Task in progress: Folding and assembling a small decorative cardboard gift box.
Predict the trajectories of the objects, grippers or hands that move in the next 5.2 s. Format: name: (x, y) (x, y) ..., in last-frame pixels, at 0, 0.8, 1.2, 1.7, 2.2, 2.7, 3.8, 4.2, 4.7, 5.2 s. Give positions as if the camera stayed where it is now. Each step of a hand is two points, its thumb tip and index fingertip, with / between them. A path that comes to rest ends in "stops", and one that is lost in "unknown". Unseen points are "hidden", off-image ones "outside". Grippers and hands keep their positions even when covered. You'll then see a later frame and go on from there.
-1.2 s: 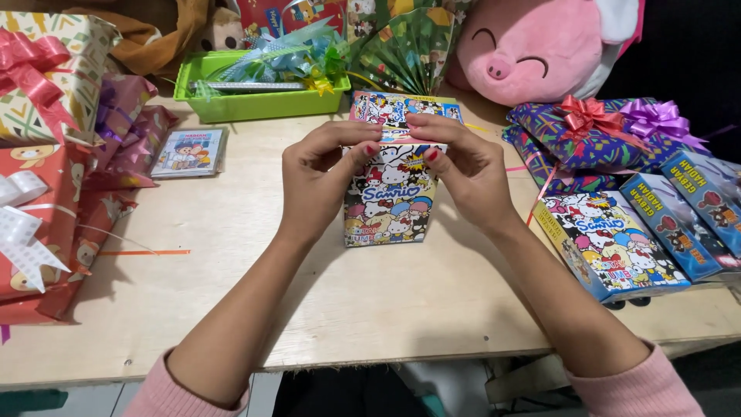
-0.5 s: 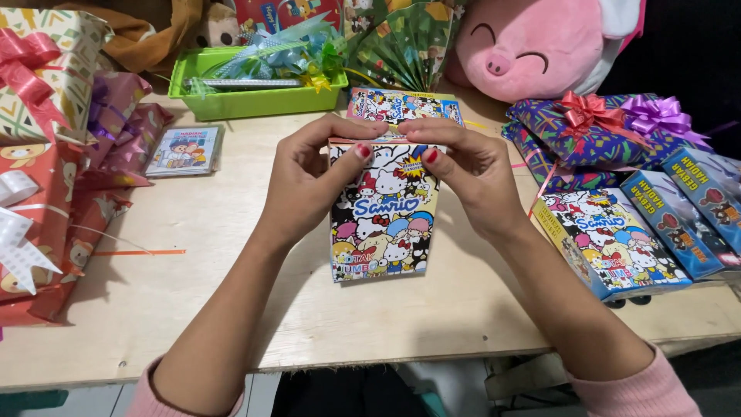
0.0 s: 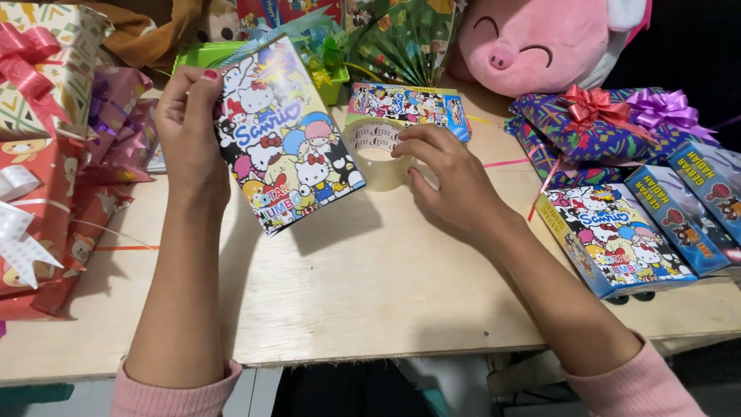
Sanrio cartoon gift box: (284, 136) (290, 225) (324, 250) (328, 258) (330, 263) (330, 257) (344, 262) (343, 268) stops
small piece of clear tape: hidden hidden hidden hidden hidden hidden (430, 139) (394, 188) (388, 195) (384, 197)
left hand: (218, 79)/(213, 97) (301, 145)/(296, 159) (356, 180)/(357, 193) (366, 189)/(367, 202) (367, 193)/(369, 206) (366, 189)/(369, 201) (370, 188)/(374, 196) (375, 188)/(376, 197) (368, 191)/(371, 198) (368, 192)/(370, 199)
right hand: (414, 171)/(396, 155) (407, 176)/(399, 145) (409, 176)/(418, 166) (409, 178)/(411, 165) (409, 169)/(411, 163) (409, 166)/(405, 171) (442, 140)/(435, 144) (403, 191)/(404, 201) (390, 203)/(399, 216) (389, 208)/(395, 218)

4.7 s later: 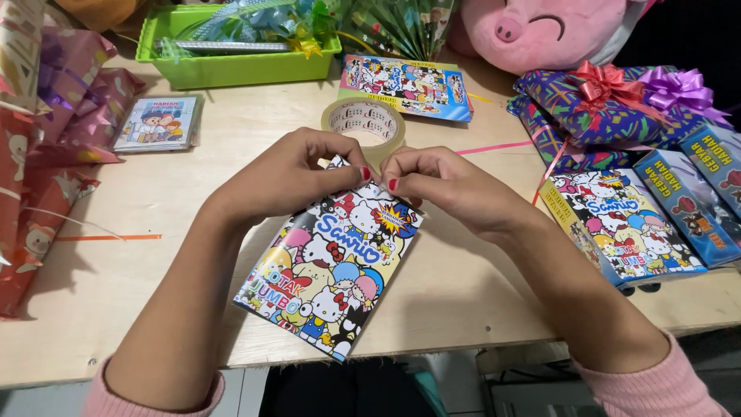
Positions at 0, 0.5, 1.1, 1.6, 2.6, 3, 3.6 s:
Sanrio cartoon gift box: (331, 262) (329, 264) (333, 264) (331, 266) (342, 233) (359, 229) (428, 102)
left hand: (359, 177)/(362, 184) (359, 177)/(361, 185) (360, 176)/(362, 182) (361, 175)/(363, 182) (347, 151)/(351, 158) (353, 146)/(356, 151) (342, 103)/(317, 68)
right hand: (384, 191)/(393, 204) (382, 195)/(389, 206) (375, 184)/(359, 200) (382, 189)/(345, 184) (377, 163)/(375, 156) (373, 163)/(364, 145) (472, 167)/(515, 104)

